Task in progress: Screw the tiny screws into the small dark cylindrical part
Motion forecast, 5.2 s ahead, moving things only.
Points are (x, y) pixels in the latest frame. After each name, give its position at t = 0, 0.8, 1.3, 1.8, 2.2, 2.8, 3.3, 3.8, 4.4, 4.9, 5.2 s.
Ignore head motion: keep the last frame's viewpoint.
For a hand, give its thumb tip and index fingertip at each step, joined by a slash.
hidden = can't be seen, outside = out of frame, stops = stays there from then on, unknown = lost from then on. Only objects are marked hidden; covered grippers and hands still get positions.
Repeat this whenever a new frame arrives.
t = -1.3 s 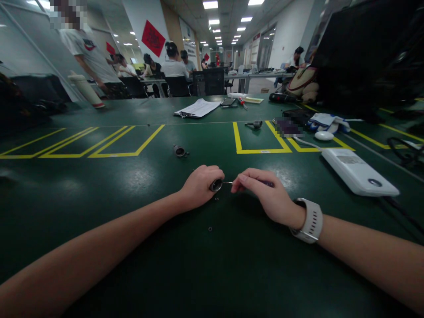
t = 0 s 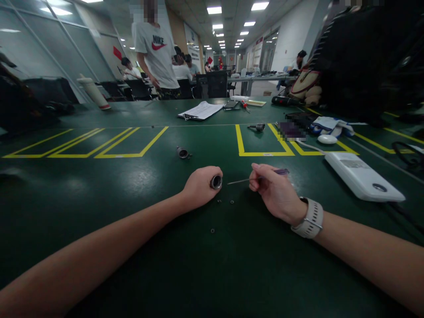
small dark cylindrical part: (216, 181) (199, 160) (198, 158) (201, 160) (218, 173) (219, 172) (219, 172) (221, 173) (219, 176) (219, 176) (218, 171)
purple-handled screwdriver: (258, 177) (217, 222) (216, 248) (236, 200) (268, 161) (266, 169) (260, 171) (254, 179) (242, 195) (243, 196) (267, 173)
left hand: (220, 182)/(219, 183) (209, 159)/(205, 159) (207, 157)/(204, 158) (212, 159)/(208, 160) (227, 181)/(223, 170) (221, 181)/(223, 163) (220, 180)/(223, 161) (222, 180)/(224, 162) (223, 175)/(223, 166) (223, 174)/(223, 166) (222, 178)/(218, 162)
right hand: (252, 165)/(256, 178) (211, 229)/(204, 231) (202, 277)/(203, 246) (228, 201)/(228, 201) (255, 153)/(251, 167) (251, 166)/(258, 176) (246, 169)/(251, 178) (237, 181)/(233, 179) (232, 194)/(224, 192) (231, 194)/(222, 192) (251, 175)/(250, 179)

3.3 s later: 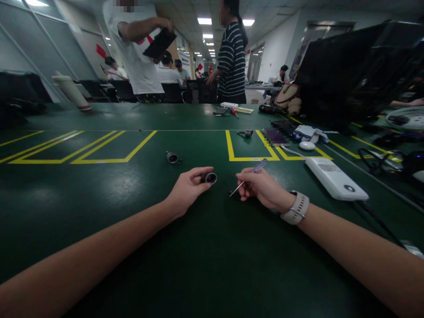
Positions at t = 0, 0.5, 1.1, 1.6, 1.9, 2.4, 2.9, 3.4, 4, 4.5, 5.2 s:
purple-handled screwdriver: (248, 177) (243, 185) (232, 201) (232, 201) (254, 179) (253, 178) (246, 178) (241, 190) (233, 202) (250, 181) (249, 180)
left hand: (211, 186)/(214, 167) (212, 186)/(214, 168) (213, 181)/(214, 173) (213, 180)/(214, 173) (213, 184)/(209, 168) (215, 179)/(214, 167) (216, 183)/(213, 166) (216, 183)/(215, 168) (216, 183)/(215, 172) (215, 183)/(210, 168) (215, 179)/(215, 166)
right hand: (235, 175)/(240, 183) (226, 187)/(223, 185) (222, 200)/(214, 198) (221, 200)/(213, 198) (240, 181)/(239, 185) (243, 182)/(242, 185) (236, 179)/(234, 181) (227, 189)/(221, 189) (225, 200)/(216, 198) (235, 182)/(232, 185) (237, 185)/(234, 189)

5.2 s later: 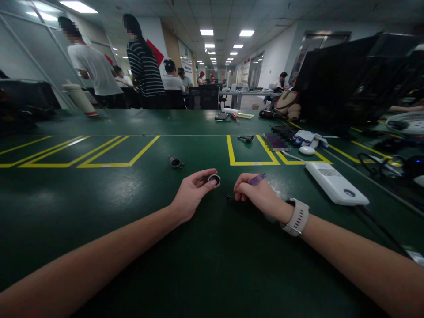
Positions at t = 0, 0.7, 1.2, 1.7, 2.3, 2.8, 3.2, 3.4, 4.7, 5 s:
small dark cylindrical part: (213, 180) (213, 181) (213, 184) (214, 186) (213, 185) (213, 187) (214, 185) (211, 182) (204, 191) (202, 191)
purple-handled screwdriver: (249, 184) (243, 191) (236, 200) (233, 207) (231, 212) (231, 213) (248, 181) (248, 180) (236, 205) (236, 195)
left hand: (217, 182)/(216, 170) (216, 185)/(216, 171) (216, 183)/(217, 175) (216, 184)/(217, 175) (216, 183)/(217, 172) (216, 184)/(219, 176) (215, 194)/(221, 178) (214, 191)/(217, 178) (216, 189)/(206, 194) (214, 188)/(205, 194)
right hand: (237, 189)/(235, 192) (227, 188)/(222, 186) (225, 197)/(216, 193) (223, 203)/(214, 198) (225, 207)/(214, 201) (224, 207)/(214, 203) (235, 179)/(235, 178) (235, 180)/(235, 179) (226, 204)/(218, 206) (228, 195)/(221, 197)

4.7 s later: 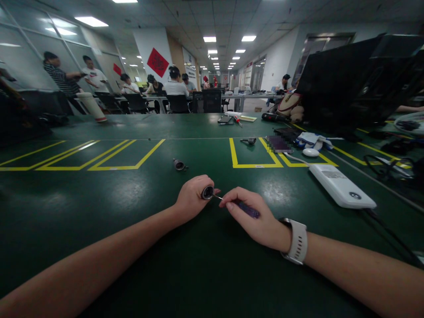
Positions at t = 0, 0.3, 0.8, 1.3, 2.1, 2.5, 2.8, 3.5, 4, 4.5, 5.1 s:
small dark cylindrical part: (207, 193) (205, 192) (211, 197) (214, 200) (213, 196) (214, 198) (213, 196) (212, 197) (213, 198) (214, 200) (213, 196)
purple-handled screwdriver: (238, 206) (238, 196) (241, 194) (241, 195) (245, 198) (246, 195) (246, 197) (243, 199) (244, 197) (243, 193) (243, 194)
left hand: (219, 191)/(210, 195) (217, 190)/(209, 195) (217, 194)/(213, 199) (215, 195)/(215, 201) (220, 195)/(216, 199) (221, 198)/(216, 200) (220, 197)/(216, 199) (215, 195)/(215, 199) (213, 196)/(215, 200) (214, 197)/(215, 202) (215, 196)/(215, 199)
right hand: (229, 205)/(221, 206) (231, 196)/(224, 198) (234, 190)/(230, 195) (237, 190)/(234, 194) (239, 196)/(236, 201) (242, 193)/(238, 200) (238, 195)/(236, 202) (232, 197)/(228, 204) (234, 194)/(231, 202) (237, 190)/(233, 196) (234, 193)/(232, 200)

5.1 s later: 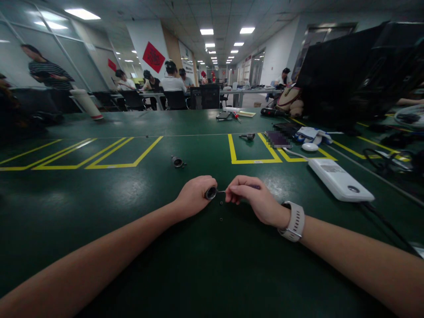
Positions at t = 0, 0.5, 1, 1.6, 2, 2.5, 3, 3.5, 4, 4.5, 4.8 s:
small dark cylindrical part: (211, 193) (210, 191) (211, 195) (197, 172) (196, 169) (196, 188) (211, 198) (215, 204) (221, 212) (220, 218) (217, 216)
purple-handled screwdriver: (240, 189) (239, 193) (238, 189) (227, 195) (230, 237) (254, 201) (258, 210) (271, 244) (261, 253) (262, 267) (267, 254)
left hand: (213, 192)/(213, 195) (210, 191)/(213, 194) (209, 193)/(213, 197) (204, 174)/(200, 170) (208, 173)/(201, 167) (212, 191)/(207, 177) (216, 207)/(214, 186) (221, 211)/(219, 192) (226, 218)/(226, 199) (227, 217)/(227, 208) (226, 214)/(224, 203)
right hand: (232, 188)/(229, 196) (230, 190)/(226, 199) (233, 186)/(229, 191) (219, 202)/(212, 194) (226, 244)/(212, 244) (249, 197)/(239, 205) (247, 202)/(247, 219) (251, 243)/(245, 245) (246, 253)/(236, 249) (244, 259)/(236, 261) (249, 247)/(242, 252)

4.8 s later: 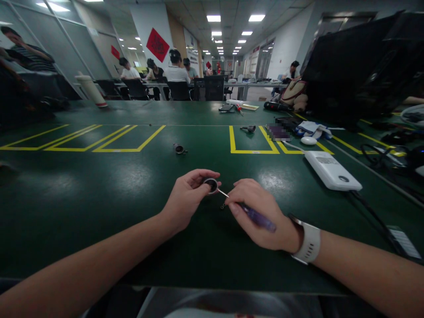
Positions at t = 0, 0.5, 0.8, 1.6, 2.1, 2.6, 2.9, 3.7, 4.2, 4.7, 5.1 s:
small dark cylindrical part: (210, 185) (212, 177) (212, 176) (209, 179) (213, 182) (211, 186) (212, 188) (210, 181) (213, 178) stops
purple-handled screwdriver: (248, 210) (249, 188) (250, 190) (251, 208) (240, 211) (237, 219) (236, 220) (248, 190) (241, 208) (246, 208) (245, 189)
left hand: (218, 183)/(217, 175) (217, 181)/(209, 168) (216, 180)/(210, 169) (216, 183)/(214, 168) (218, 184)/(218, 171) (217, 184)/(218, 174) (219, 186)/(220, 176) (216, 185)/(213, 169) (218, 184)/(212, 170) (214, 179)/(211, 167) (212, 178)/(208, 168)
right hand: (234, 206)/(228, 209) (237, 181)/(240, 191) (236, 187)/(239, 199) (237, 206)/(231, 206) (226, 207)/(222, 207) (225, 211)/(220, 210) (226, 212)/(220, 214) (235, 185)/(236, 198) (228, 204)/(231, 215) (230, 204)/(232, 213) (235, 187)/(231, 192)

